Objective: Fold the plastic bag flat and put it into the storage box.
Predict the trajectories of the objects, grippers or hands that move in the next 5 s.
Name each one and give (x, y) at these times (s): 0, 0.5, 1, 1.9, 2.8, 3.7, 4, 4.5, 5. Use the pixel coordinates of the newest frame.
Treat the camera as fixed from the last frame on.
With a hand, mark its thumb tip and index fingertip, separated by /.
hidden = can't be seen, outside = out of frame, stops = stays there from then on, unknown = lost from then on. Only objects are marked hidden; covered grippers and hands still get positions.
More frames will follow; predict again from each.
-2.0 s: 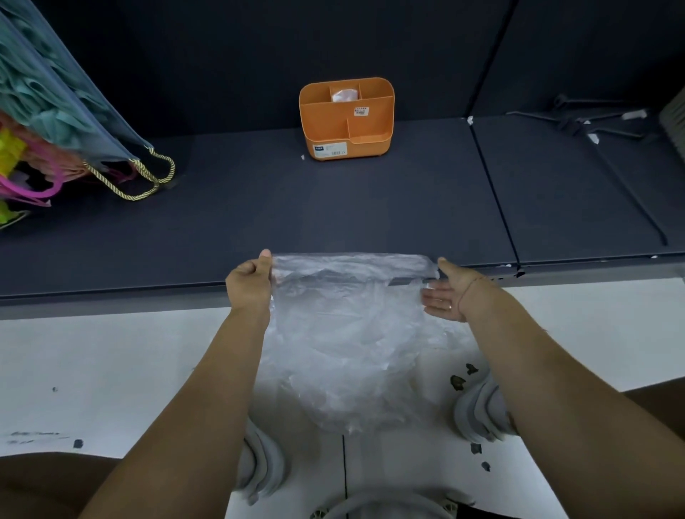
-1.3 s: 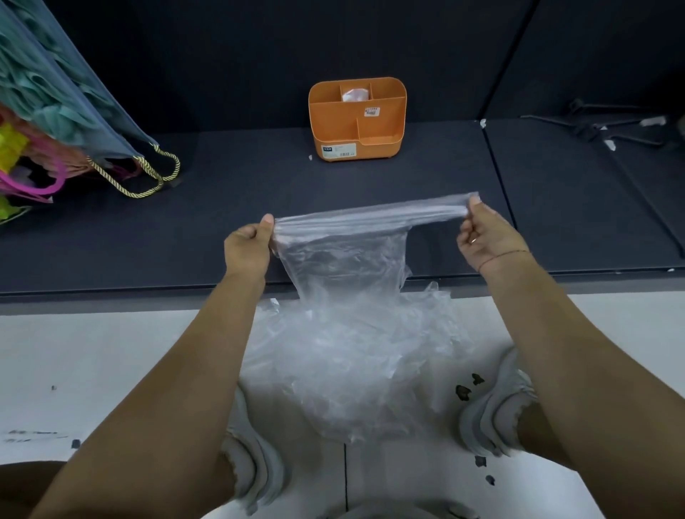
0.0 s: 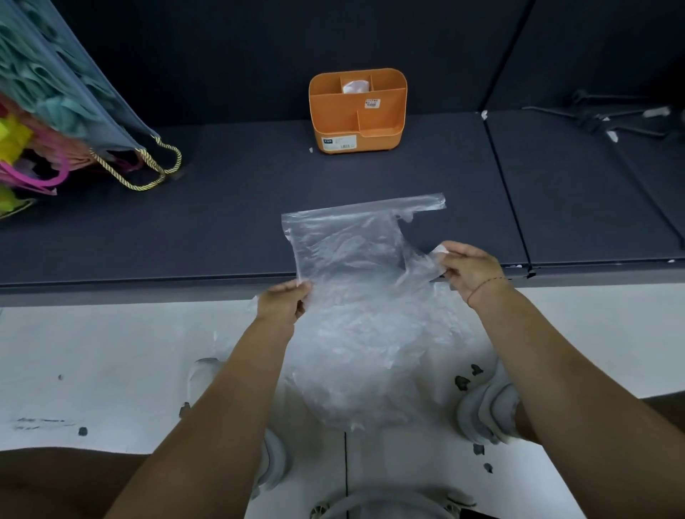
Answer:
clear plastic bag: (353, 248) (353, 253) (356, 252) (366, 244) (375, 240) (359, 232) (366, 231) (357, 228) (353, 233)
left hand: (311, 286)/(309, 283) (306, 288)/(307, 297) (299, 267)/(305, 282) (334, 261)/(335, 269) (314, 207)/(315, 210) (333, 218)/(318, 193) (334, 217)/(315, 192) (345, 262)/(322, 235) (315, 294)/(331, 261)
right hand: (437, 259)/(438, 246) (460, 261)/(462, 275) (465, 260)/(462, 274) (340, 280)/(342, 288) (341, 292)/(339, 296) (348, 211)/(362, 184) (435, 199)/(462, 180) (391, 244)/(405, 215) (379, 266)/(396, 224)

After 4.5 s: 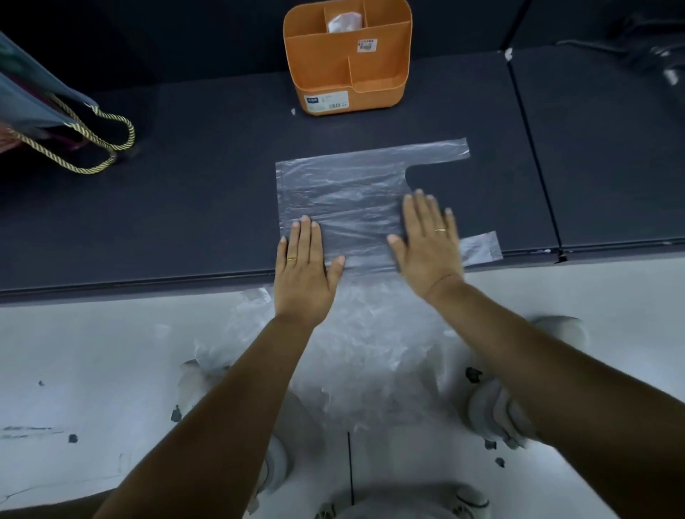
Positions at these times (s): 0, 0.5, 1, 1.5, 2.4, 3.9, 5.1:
clear plastic bag: (353, 212) (349, 219) (343, 213) (344, 196) (342, 196) (363, 213) (366, 212)
left hand: (340, 256)/(311, 221) (307, 289)/(323, 251) (296, 258)/(297, 252) (275, 181)/(273, 193) (311, 202)/(277, 171) (314, 242)/(317, 237) (326, 233)/(304, 208)
right hand: (394, 230)/(411, 193) (380, 260)/(400, 207) (433, 247)/(429, 244) (437, 165)/(444, 168) (364, 193)/(382, 156) (399, 223)/(393, 221) (365, 222)/(386, 182)

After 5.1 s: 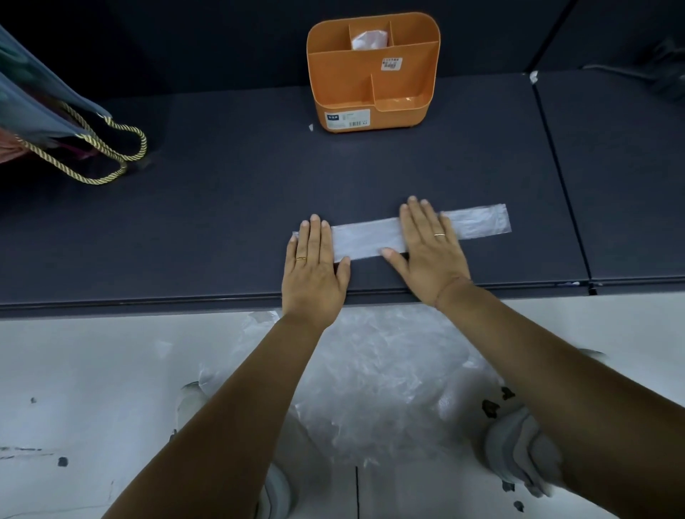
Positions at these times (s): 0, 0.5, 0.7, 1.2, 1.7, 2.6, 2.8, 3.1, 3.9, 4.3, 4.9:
clear plastic bag: (385, 235) (395, 234) (395, 232) (392, 241) (390, 260) (385, 276) (368, 246) (351, 247) (354, 261) (356, 255) (352, 243)
left hand: (343, 256)/(320, 228) (358, 249)/(328, 215) (385, 259)/(345, 224) (363, 263)/(347, 221) (425, 334)/(423, 277) (421, 293)/(444, 267) (383, 264)/(396, 278) (350, 238)/(364, 247) (393, 311)/(362, 268) (353, 303)/(360, 273) (334, 233)/(340, 244)
right hand: (385, 247)/(406, 204) (481, 217)/(500, 198) (480, 216)/(491, 210) (481, 251)/(479, 236) (478, 300)/(483, 290) (428, 277)/(394, 256) (406, 286)/(393, 280) (381, 275)/(385, 275) (391, 284)/(389, 271) (408, 275)/(396, 252) (365, 242)/(367, 247)

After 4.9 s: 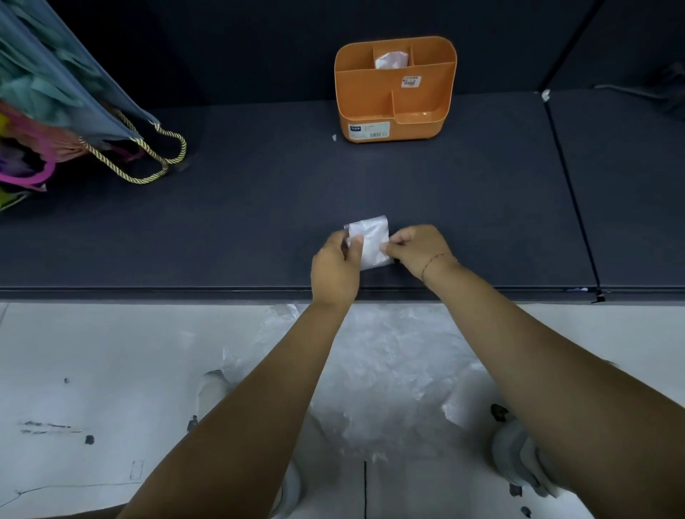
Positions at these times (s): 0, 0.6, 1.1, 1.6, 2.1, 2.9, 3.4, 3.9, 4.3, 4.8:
clear plastic bag: (369, 243) (363, 241) (377, 252) (408, 245) (458, 205) (459, 168) (418, 135) (409, 135) (404, 142) (402, 153)
orange storage box: (395, 90) (395, 90) (395, 90) (395, 90) (395, 90) (395, 144) (404, 184) stops
left hand: (354, 233)/(358, 244) (358, 256)/(353, 225) (373, 243)/(336, 226) (390, 229)/(389, 233) (367, 145)/(371, 153) (393, 191)/(395, 185) (401, 209)/(358, 161) (401, 217)/(360, 169) stops
right hand: (382, 243)/(383, 248) (373, 248)/(379, 254) (386, 249)/(395, 232) (434, 218)/(428, 219) (460, 215)/(458, 217) (465, 183)/(463, 184) (425, 128)/(421, 127) (405, 145)/(408, 144) (404, 138)/(399, 129) (405, 142)/(406, 144)

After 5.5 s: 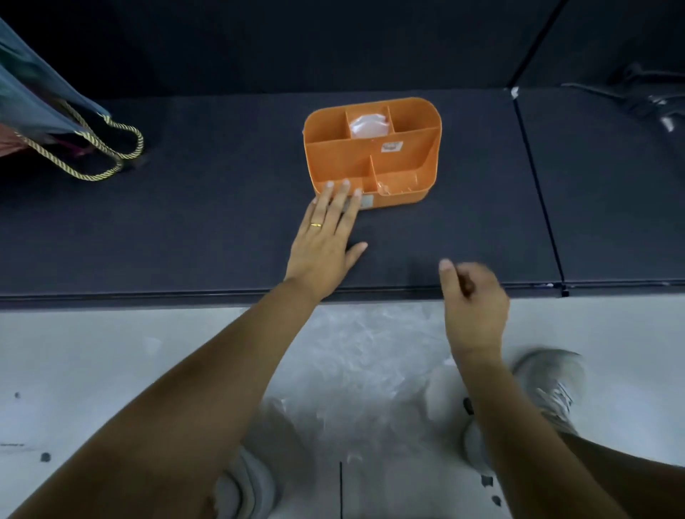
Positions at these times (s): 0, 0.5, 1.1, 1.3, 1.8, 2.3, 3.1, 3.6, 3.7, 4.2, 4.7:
orange storage box: (372, 154) (368, 95) (371, 85) stops
clear plastic bag: hidden (383, 343) (409, 299) (406, 280) (378, 292) (382, 326) (385, 319) (373, 349) (374, 350) (376, 356) (384, 347)
left hand: (360, 239)/(350, 190) (361, 174)/(345, 122) (439, 253)/(434, 254) (397, 267)/(395, 275) (364, 279)/(360, 312) (288, 255)/(291, 305) (283, 280)/(295, 306) (354, 268)/(353, 266) (361, 268)/(357, 263) (354, 257)/(362, 270) (320, 252)/(329, 265)
right hand: (445, 259)/(447, 279) (425, 305)/(436, 330) (450, 207)/(441, 214) (478, 199)/(434, 217) (349, 305)/(352, 282) (477, 260)/(451, 281) (422, 313)/(421, 323) (384, 361)/(407, 366) (384, 363)/(401, 364) (442, 306)/(394, 330) (433, 287)/(426, 304)

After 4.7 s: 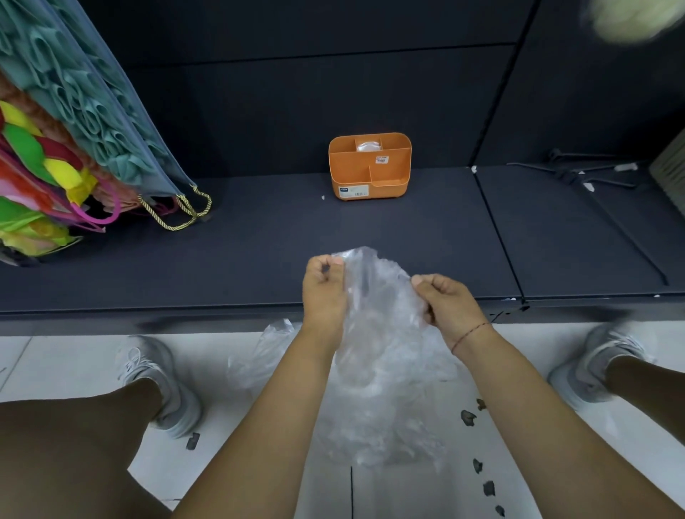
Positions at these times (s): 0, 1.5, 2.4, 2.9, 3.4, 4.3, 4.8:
clear plastic bag: (380, 319) (392, 303) (367, 295) (369, 283) (366, 281) (352, 270) (353, 271)
left hand: (337, 254)/(342, 262) (380, 237)/(372, 254) (300, 264)/(307, 269) (309, 251)/(312, 254) (309, 251)/(312, 253) (302, 249)/(309, 268) (321, 294)/(324, 299)
right hand: (411, 277)/(407, 287) (389, 264)/(397, 259) (447, 270)/(446, 255) (449, 219)/(444, 236) (439, 225)/(439, 240) (424, 230)/(410, 241) (390, 271)/(377, 268)

